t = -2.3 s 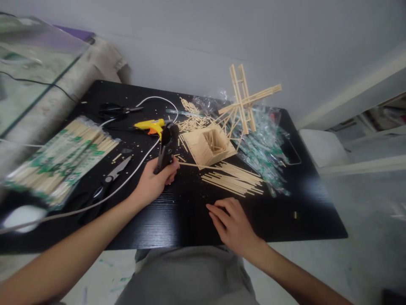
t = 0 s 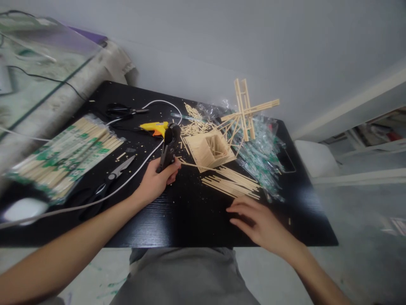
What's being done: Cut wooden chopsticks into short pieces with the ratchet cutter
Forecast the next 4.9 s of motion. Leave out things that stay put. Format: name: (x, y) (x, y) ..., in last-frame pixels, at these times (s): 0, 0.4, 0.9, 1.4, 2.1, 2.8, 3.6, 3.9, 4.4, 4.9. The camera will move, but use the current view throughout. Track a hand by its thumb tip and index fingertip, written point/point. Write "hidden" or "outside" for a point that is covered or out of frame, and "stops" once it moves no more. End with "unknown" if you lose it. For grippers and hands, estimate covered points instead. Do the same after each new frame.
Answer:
right hand: (233, 217)/(226, 212) (221, 223)/(211, 215) (220, 219)/(212, 215) (221, 219)/(212, 216) (221, 219)/(212, 216) (222, 219)/(213, 217) (221, 218)/(213, 217) (222, 218)/(213, 215) (220, 215)/(223, 219) (225, 201)/(223, 207)

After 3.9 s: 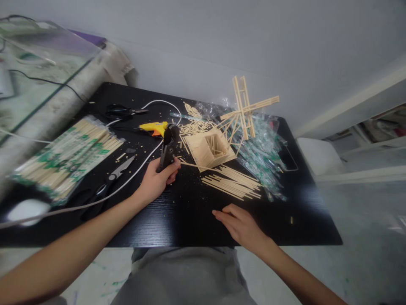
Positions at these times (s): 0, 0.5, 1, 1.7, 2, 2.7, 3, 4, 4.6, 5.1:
black ratchet cutter: (169, 147) (169, 147) (170, 150) (184, 162) (189, 168) (189, 168) (189, 168) (190, 169) (190, 174) (190, 170)
long wooden chopstick: (195, 166) (195, 166) (197, 169) (207, 167) (214, 171) (213, 172) (213, 172) stops
left hand: (182, 162)/(178, 168) (182, 162)/(178, 167) (183, 164)/(179, 169) (180, 171)/(181, 168) (180, 176)/(185, 168) (181, 177)/(185, 169) (180, 177)/(185, 171) (177, 179)/(180, 177) stops
right hand: (222, 217)/(213, 215) (220, 214)/(223, 218) (225, 200)/(223, 206) (199, 166)/(194, 165) (203, 168)/(200, 176) (202, 169)/(199, 172) (202, 169)/(200, 173) (202, 167)/(203, 180) (203, 174)/(200, 184) (202, 171)/(200, 178)

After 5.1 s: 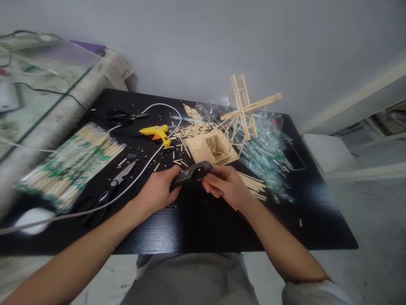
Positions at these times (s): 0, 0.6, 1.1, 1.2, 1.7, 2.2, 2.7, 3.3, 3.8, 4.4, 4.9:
black ratchet cutter: (192, 174) (191, 175) (192, 173) (192, 173) (191, 176) (192, 173) (190, 176) (191, 174) (184, 165) (175, 159) (162, 150)
long wooden chopstick: (213, 179) (213, 182) (213, 180) (213, 180) (213, 184) (216, 187) (215, 189) (217, 192) (219, 195) (200, 181) (195, 179)
left hand: (178, 182)/(180, 181) (178, 183)/(185, 179) (179, 181)/(179, 183) (179, 182)/(181, 182) (179, 183)/(185, 180) (179, 183)/(178, 185) (180, 183)/(187, 178) (178, 182)/(178, 185) (189, 180)/(185, 185) (189, 177)/(188, 179) (184, 168)/(179, 170)
right hand: (203, 175)/(201, 182) (202, 176)/(204, 185) (203, 173)/(200, 182) (202, 173)/(200, 181) (202, 176)/(199, 185) (203, 171)/(199, 182) (203, 175)/(199, 186) (203, 172)/(201, 184) (206, 168)/(200, 176) (227, 171)/(235, 176) (223, 199)/(221, 197)

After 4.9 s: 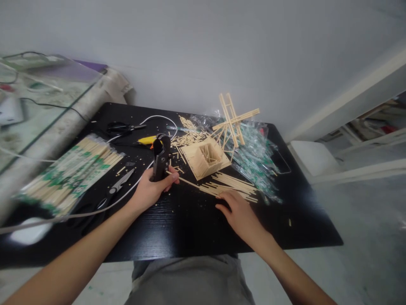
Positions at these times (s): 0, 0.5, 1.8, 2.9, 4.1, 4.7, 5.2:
black ratchet cutter: (160, 158) (163, 161) (185, 167) (180, 164) (178, 165) (161, 171) (176, 181)
long wooden chopstick: (191, 184) (190, 198) (191, 176) (191, 178) (192, 178) (192, 184) (191, 182)
short wooden stick: (214, 194) (214, 203) (193, 181) (193, 182) (193, 183) stops
left hand: (180, 173)/(176, 175) (182, 178)/(174, 181) (195, 183)/(191, 179) (196, 183)/(192, 182) (195, 181)/(191, 183) (161, 181)/(162, 168) (155, 191)/(165, 169)
right hand: (218, 203)/(216, 201) (222, 204)/(213, 202) (189, 188)/(187, 189) (188, 191)/(185, 189) (190, 188)/(182, 186) (190, 188)/(185, 187) (192, 187)/(187, 190)

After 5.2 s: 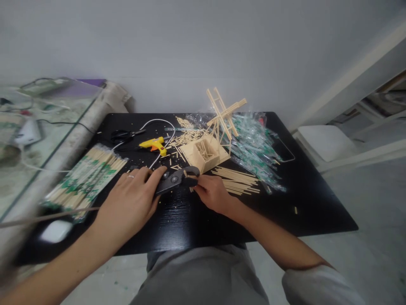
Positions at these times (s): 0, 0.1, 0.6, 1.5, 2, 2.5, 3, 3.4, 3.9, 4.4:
black ratchet cutter: (174, 179) (174, 179) (175, 180) (176, 180) (174, 166) (185, 175) (188, 179) stops
long wooden chopstick: (189, 179) (189, 179) (189, 179) (189, 179) (192, 174) (203, 188) (202, 189) (201, 186) (202, 193) (204, 199)
short wooden stick: (190, 181) (190, 181) (190, 181) (191, 181) (221, 187) (211, 194) hidden hidden hidden hidden
left hand: (155, 189)/(163, 168) (155, 189)/(163, 169) (154, 192)/(162, 175) (143, 191)/(155, 185) (162, 173)/(165, 163) (186, 182)/(177, 183) (187, 183)/(179, 188) (187, 183)/(179, 188) (186, 186)/(183, 189) (187, 184)/(179, 194)
right hand: (190, 183)/(186, 186) (190, 183)/(187, 187) (189, 184)/(186, 187) (189, 183)/(189, 190) (212, 183)/(209, 180) (211, 188)/(214, 190) (194, 182)/(199, 184) (195, 179)/(196, 187) (195, 184)/(197, 193) (194, 183)/(196, 190)

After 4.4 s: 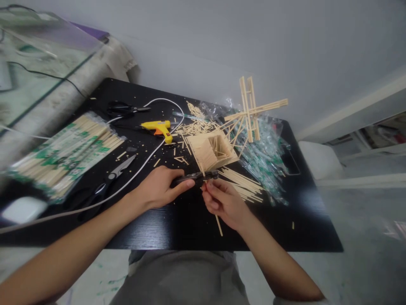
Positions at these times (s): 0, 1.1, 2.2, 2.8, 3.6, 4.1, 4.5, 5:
black ratchet cutter: (195, 177) (202, 183) (180, 156) (171, 144) (176, 150) (187, 159) (184, 185) (172, 193)
long wooden chopstick: (212, 202) (213, 219) (207, 214) (216, 215) (217, 193) hidden hidden hidden
small chopstick offcut: hidden hidden (188, 171) (182, 161) (183, 161) hidden hidden hidden
left hand: (193, 181)/(180, 190) (195, 182)/(175, 195) (192, 174)/(189, 175) (181, 162)/(180, 160) (183, 166)/(183, 166) (188, 169)/(183, 173) (180, 194)/(175, 184) (171, 201)/(169, 177)
right hand: (205, 183)/(203, 190) (205, 200)/(203, 177) (198, 198)/(194, 185) (205, 194)/(204, 186) (207, 191)/(201, 192) (219, 186)/(215, 184) (218, 191)/(212, 192) (201, 202)/(194, 199)

